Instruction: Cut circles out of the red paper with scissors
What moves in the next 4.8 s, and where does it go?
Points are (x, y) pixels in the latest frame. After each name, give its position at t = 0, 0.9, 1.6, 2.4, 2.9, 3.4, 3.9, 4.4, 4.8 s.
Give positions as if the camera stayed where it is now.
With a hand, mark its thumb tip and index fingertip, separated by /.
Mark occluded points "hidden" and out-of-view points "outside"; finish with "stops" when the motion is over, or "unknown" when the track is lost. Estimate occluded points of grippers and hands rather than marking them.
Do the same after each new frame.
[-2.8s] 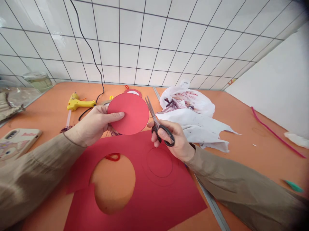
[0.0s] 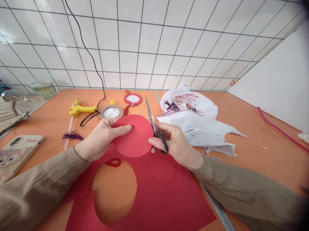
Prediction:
red paper circle: (133, 136) (134, 133) (135, 132) (139, 125) (138, 128) (138, 132) (134, 140) (125, 108) (126, 110)
black-handled scissors: (154, 126) (158, 123) (159, 120) (162, 119) (160, 121) (157, 123) (155, 126) (159, 115) (158, 118)
left hand: (133, 126)/(137, 129) (134, 127)/(138, 126) (133, 127)/(137, 127) (135, 129)/(138, 134) (135, 126)/(135, 132) (135, 128)/(138, 132) (131, 132)/(136, 136) (118, 107)/(122, 112) (120, 109)/(125, 112)
right hand: (148, 140)/(148, 136) (151, 134)/(151, 128) (152, 132)/(153, 126) (154, 128)/(157, 127) (153, 129)/(158, 133) (151, 134)/(151, 134) (149, 140)/(149, 135) (164, 122)/(151, 122) (166, 126)/(151, 125)

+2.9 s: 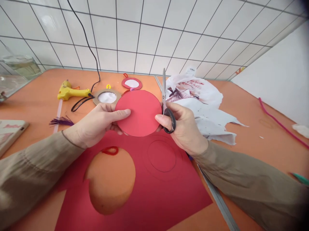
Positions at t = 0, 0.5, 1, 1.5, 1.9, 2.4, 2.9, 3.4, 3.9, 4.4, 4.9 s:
red paper circle: (139, 113) (138, 118) (134, 126) (123, 88) (124, 91) (133, 108) (132, 109) (133, 109) (138, 116) (140, 113) (137, 109)
black-handled scissors: (165, 105) (162, 108) (158, 111) (165, 97) (164, 101) (166, 101) (166, 103) (169, 97) (167, 104) (171, 100) (166, 102)
left hand: (134, 111)/(135, 118) (135, 113)/(138, 118) (130, 117)/(136, 123) (114, 85)/(120, 92) (117, 88)/(122, 93) (126, 101)/(128, 104) (126, 102)/(127, 107) (127, 103)/(129, 107) (131, 109)/(137, 111) (132, 109)/(139, 109) (126, 102)/(133, 104)
right hand: (156, 115)/(161, 119) (153, 121)/(153, 120) (150, 127)/(151, 121) (172, 105)/(155, 106) (174, 109)/(154, 110) (175, 112)/(162, 120) (178, 115)/(160, 117) (175, 111)/(165, 118) (157, 120)/(154, 111) (159, 115)/(156, 104) (156, 118)/(152, 105)

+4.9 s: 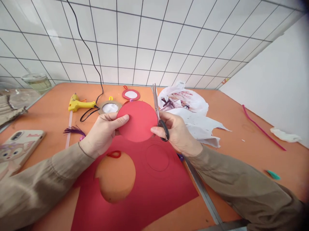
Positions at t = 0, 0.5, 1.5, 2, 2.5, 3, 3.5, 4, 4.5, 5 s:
red paper circle: (137, 121) (139, 120) (132, 133) (131, 133) (129, 135) (128, 133) (129, 134) (132, 127) (132, 110) (138, 127)
black-handled scissors: (158, 116) (162, 110) (159, 121) (157, 122) (156, 123) (157, 122) (157, 124) (156, 120) (156, 115) (158, 115)
left hand: (129, 116)/(134, 117) (131, 119)/(135, 118) (129, 120)/(129, 120) (128, 119)/(128, 118) (127, 120)/(124, 123) (126, 118)/(125, 122) (127, 121)/(127, 120) (127, 114)/(128, 119) (126, 112)/(129, 112) (135, 124)/(140, 123)
right hand: (151, 128)/(148, 118) (154, 124)/(153, 113) (167, 133)/(154, 130) (165, 136)/(164, 139) (165, 138)/(153, 133) (166, 135)/(154, 132) (165, 137)/(154, 135) (161, 125)/(158, 131) (154, 126)/(153, 126) (152, 128)/(148, 118)

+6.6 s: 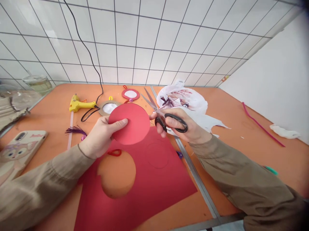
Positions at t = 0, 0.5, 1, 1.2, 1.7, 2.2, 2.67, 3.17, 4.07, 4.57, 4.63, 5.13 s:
red paper circle: (129, 123) (112, 108) (121, 115) (124, 118) (129, 126) (104, 111) (94, 109) (110, 103) (108, 109) stops
black-handled scissors: (159, 112) (153, 113) (152, 115) (153, 116) (153, 118) (152, 118) (148, 119) (148, 119) (149, 121) (149, 122) (150, 121) (162, 116)
large red paper sheet: (143, 169) (143, 169) (143, 169) (143, 169) (143, 169) (143, 169) (143, 169) (143, 169) (143, 169) (143, 169) (143, 169) (138, 152)
left hand: (129, 119)/(130, 118) (114, 110)/(113, 104) (121, 113)/(123, 110) (124, 116)/(127, 112) (129, 122)/(133, 120) (106, 111)/(105, 109) (96, 109)/(95, 101) (111, 101)/(110, 96) unknown
right hand: (165, 119)/(153, 121) (159, 118)/(151, 121) (159, 121)/(148, 123) (158, 123)/(147, 124) (159, 129)/(151, 129) (156, 124)/(147, 124) (153, 126)/(145, 126) (152, 127)/(144, 126) (152, 128)/(144, 127) (150, 130)/(144, 128) (151, 129)/(145, 126) (158, 124)/(150, 105)

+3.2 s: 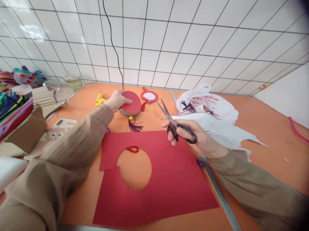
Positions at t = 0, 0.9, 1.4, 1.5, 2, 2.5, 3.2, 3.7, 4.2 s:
black-handled scissors: (171, 121) (172, 122) (174, 124) (175, 123) (187, 118) (200, 110) (239, 94) (261, 82) (289, 75)
large red paper sheet: (158, 171) (158, 171) (158, 171) (158, 171) (157, 151) (164, 138) (179, 117) (171, 116) (194, 114)
right hand: (175, 128)/(165, 127) (176, 130)/(165, 128) (175, 130)/(167, 128) (175, 129)/(168, 127) (181, 126)/(176, 107) (190, 120)/(187, 111) (215, 110)/(218, 101) (227, 97)/(233, 86) (244, 90)/(252, 77)

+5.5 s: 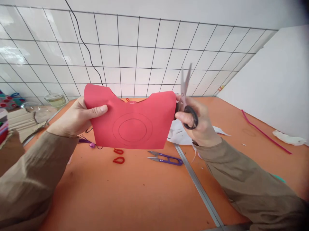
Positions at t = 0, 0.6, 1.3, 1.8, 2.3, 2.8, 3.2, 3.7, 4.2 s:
black-handled scissors: (183, 101) (160, 127) (189, 91) (174, 101) (161, 115) (151, 133) (146, 138) (148, 138) hidden
large red paper sheet: (131, 119) (136, 126) (154, 112) (134, 99) (112, 100) (95, 84) (115, 100) (121, 116) (125, 122)
left hand: (108, 105)/(114, 99) (112, 105)/(106, 76) (140, 116)/(143, 115) (117, 103)/(119, 99) (92, 94)/(99, 89) (85, 82)/(85, 76) (108, 101)/(108, 95) (114, 116)/(113, 110) (117, 119)/(114, 116)
right hand: (175, 111)/(172, 97) (151, 142)/(147, 113) (174, 98)/(180, 87) (162, 114)/(162, 99) (164, 132)/(151, 115) (174, 144)/(143, 146) (148, 152)/(137, 144) (149, 144)/(140, 141) unknown

